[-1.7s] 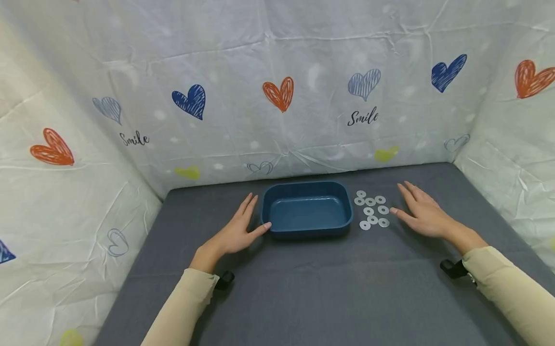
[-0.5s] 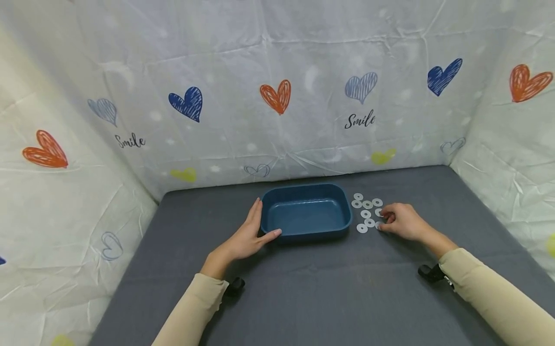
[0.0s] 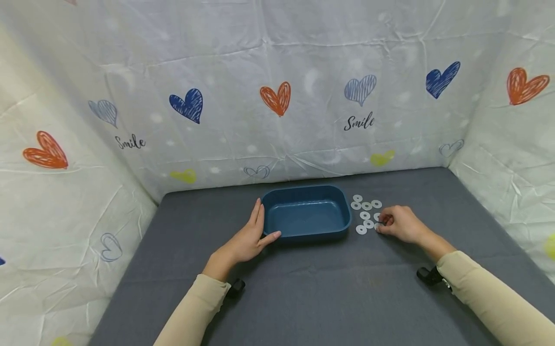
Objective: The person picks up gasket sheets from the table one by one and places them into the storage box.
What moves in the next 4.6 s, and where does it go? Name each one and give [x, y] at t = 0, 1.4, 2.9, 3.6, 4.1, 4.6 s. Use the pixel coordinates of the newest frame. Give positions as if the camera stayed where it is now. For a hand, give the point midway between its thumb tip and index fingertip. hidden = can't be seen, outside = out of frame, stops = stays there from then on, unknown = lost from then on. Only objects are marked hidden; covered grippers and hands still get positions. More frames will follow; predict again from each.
white ring gasket: [378, 227] [380, 225] [344, 213] [320, 210] [305, 208] [292, 205]
right hand: [358, 223] [360, 224] [325, 214] [301, 210] [287, 208] [274, 206]

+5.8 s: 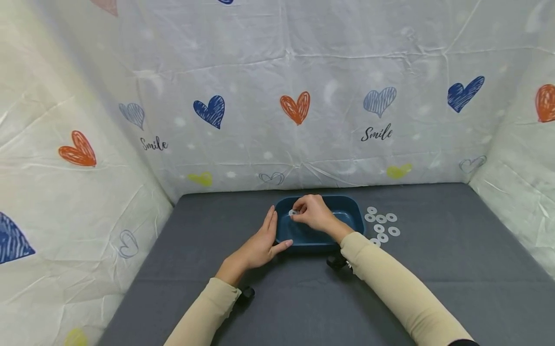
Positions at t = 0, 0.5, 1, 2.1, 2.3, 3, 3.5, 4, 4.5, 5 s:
right hand: [275, 212] [274, 213] [272, 215] [271, 221] [271, 221] [283, 221] [303, 225] [320, 230] [336, 233] [356, 238]

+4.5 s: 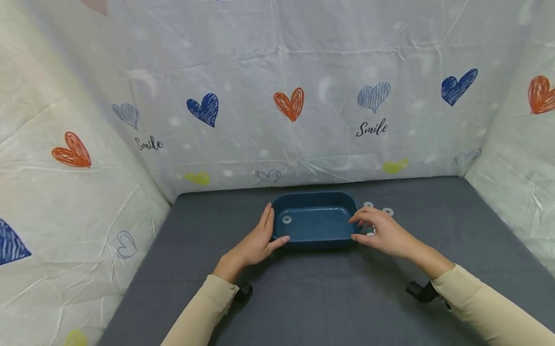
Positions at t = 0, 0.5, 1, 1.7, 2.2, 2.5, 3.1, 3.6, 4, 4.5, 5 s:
white ring gasket: [390, 226] [390, 226] [390, 226] [390, 226] [390, 225] [390, 224] [390, 225] [390, 223] [391, 222] [391, 219] [383, 217]
right hand: [332, 230] [352, 234] [368, 232] [370, 224] [369, 222] [368, 222] [369, 223] [370, 223] [369, 222] [370, 218] [360, 216]

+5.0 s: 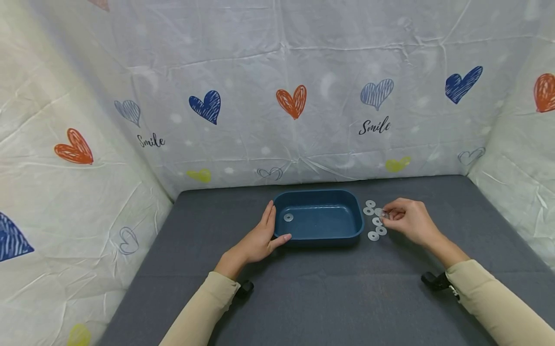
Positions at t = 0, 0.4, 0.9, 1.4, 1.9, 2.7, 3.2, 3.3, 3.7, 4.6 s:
white ring gasket: [385, 215] [374, 216] [358, 215] [344, 216] [327, 215] [306, 215] [294, 217] [291, 218] [287, 222] [286, 224]
right hand: [363, 214] [354, 215] [339, 216] [324, 216] [307, 216] [287, 216] [276, 217] [274, 217] [270, 221] [269, 223]

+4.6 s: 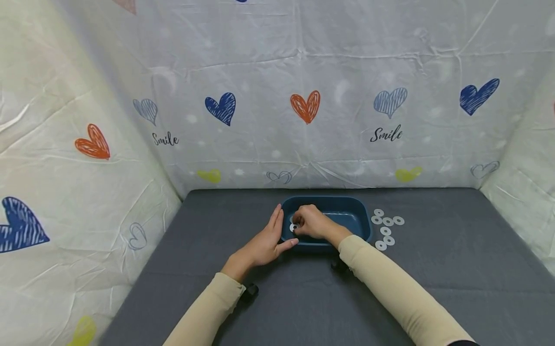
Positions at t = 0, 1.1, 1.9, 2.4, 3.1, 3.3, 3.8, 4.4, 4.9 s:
right hand: [276, 226] [293, 224] [323, 227] [346, 227] [373, 223] [376, 221] stops

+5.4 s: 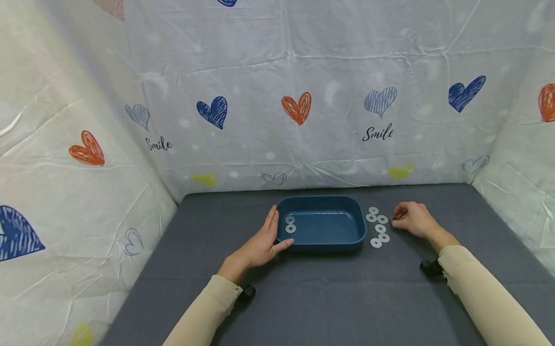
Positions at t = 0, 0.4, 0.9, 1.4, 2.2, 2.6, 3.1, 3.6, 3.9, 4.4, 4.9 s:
white ring gasket: [394, 217] [395, 216] [392, 214] [383, 214] [362, 217] [352, 217] [333, 218] [313, 222] [304, 226] [294, 235] hidden
right hand: [373, 217] [373, 215] [372, 213] [362, 214] [341, 218] [331, 218] [315, 219] [295, 222] [285, 227] [276, 235] [271, 235]

